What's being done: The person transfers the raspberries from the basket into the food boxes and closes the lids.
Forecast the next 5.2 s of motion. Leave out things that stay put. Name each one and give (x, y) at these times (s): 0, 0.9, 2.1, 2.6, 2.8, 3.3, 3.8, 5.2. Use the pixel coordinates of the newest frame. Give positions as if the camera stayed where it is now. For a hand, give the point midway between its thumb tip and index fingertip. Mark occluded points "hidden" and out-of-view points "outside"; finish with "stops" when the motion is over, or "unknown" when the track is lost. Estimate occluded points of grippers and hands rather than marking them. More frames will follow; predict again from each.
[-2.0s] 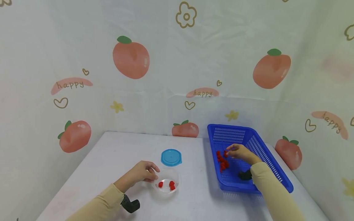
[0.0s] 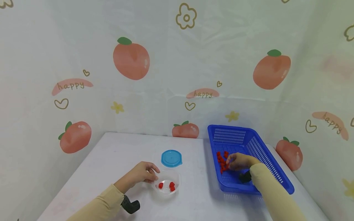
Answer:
red raspberry: (227, 166) (226, 149) (209, 147) (191, 161) (185, 169) (177, 178) (176, 179) (175, 181)
right hand: (228, 168) (227, 151) (210, 148) (191, 163) (184, 171) (177, 180) (175, 181) (173, 183)

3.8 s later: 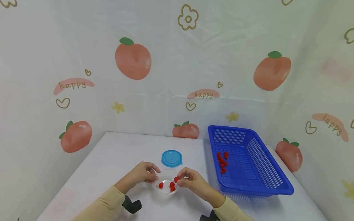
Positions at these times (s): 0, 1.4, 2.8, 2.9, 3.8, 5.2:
red raspberry: (176, 179) (176, 181) (162, 190) stops
right hand: (175, 181) (174, 183) (175, 184) (175, 184) (192, 165) (226, 157)

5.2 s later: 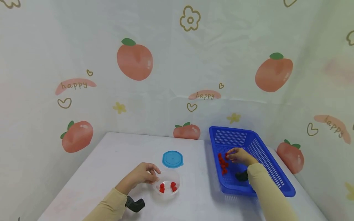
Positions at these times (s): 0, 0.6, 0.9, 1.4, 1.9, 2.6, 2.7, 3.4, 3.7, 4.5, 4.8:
red raspberry: (226, 165) (226, 165) (227, 164) (227, 164) (228, 155) (226, 139) (224, 137) (202, 146) (192, 156) (178, 175) (179, 176)
right hand: (228, 158) (228, 166) (227, 167) (227, 167) (227, 159) (222, 140) (221, 139) (200, 148) (188, 158) (175, 176) (175, 178)

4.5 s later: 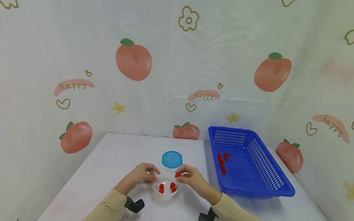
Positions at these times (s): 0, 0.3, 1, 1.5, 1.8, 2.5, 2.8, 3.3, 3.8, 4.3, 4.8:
red raspberry: (178, 176) (178, 176) (177, 177) (176, 177) (176, 177) (176, 177) (175, 177) (165, 194) stops
right hand: (174, 177) (174, 178) (173, 179) (172, 179) (172, 179) (172, 179) (172, 179) (173, 179) (174, 176) (183, 164) (205, 144)

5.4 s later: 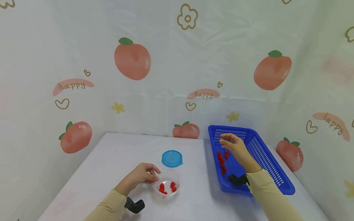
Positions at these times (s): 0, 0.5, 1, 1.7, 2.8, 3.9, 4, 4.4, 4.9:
red raspberry: (222, 166) (222, 166) (222, 166) (223, 165) (222, 157) (225, 136) (224, 136) (214, 139) (201, 150)
right hand: (219, 139) (221, 148) (220, 159) (223, 168) (222, 160) (224, 138) (222, 138) (212, 141) (198, 152)

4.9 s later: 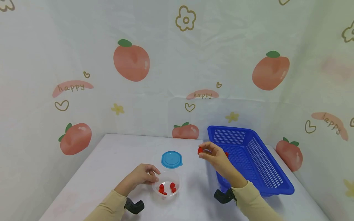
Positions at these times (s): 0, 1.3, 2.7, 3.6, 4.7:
red raspberry: (200, 150) (180, 180) (169, 194) stops
right hand: (198, 153) (176, 182) (175, 184) (183, 170) (219, 150)

